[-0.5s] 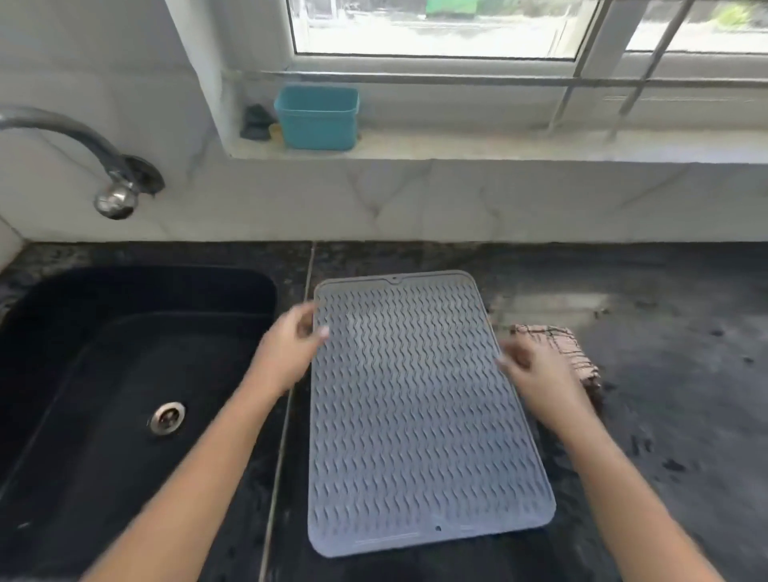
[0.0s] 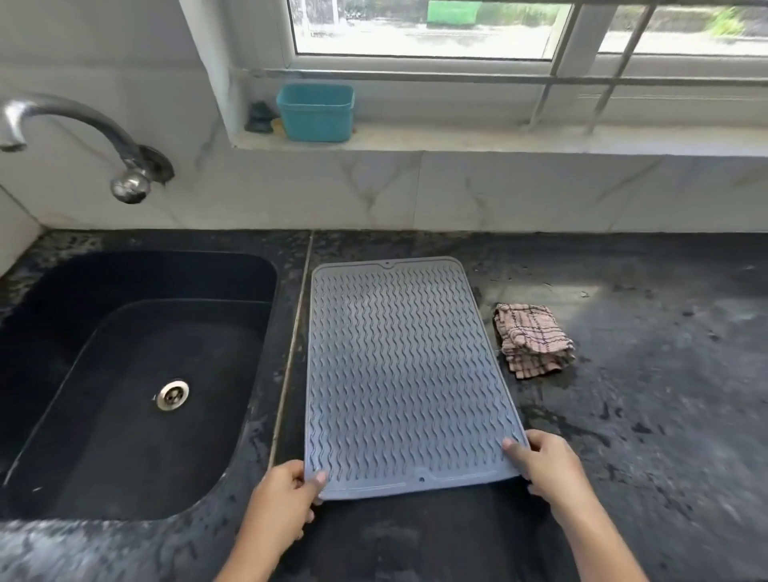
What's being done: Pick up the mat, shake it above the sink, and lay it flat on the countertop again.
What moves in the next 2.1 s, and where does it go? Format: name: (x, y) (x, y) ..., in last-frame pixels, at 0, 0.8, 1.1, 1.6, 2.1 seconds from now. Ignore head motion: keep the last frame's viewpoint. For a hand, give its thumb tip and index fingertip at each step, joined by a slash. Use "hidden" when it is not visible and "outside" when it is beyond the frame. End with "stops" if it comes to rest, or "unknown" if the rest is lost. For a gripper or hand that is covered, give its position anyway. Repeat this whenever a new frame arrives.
grey silicone drying mat: (404, 372) (400, 391) stops
left hand: (323, 475)/(319, 485) (298, 507)/(295, 527) (314, 362)/(297, 344) (394, 331)/(374, 289) (401, 470)/(364, 403)
right hand: (502, 440)/(506, 448) (510, 491)/(517, 504) (477, 387)/(506, 381) (413, 318)/(432, 287) (416, 473)/(452, 416)

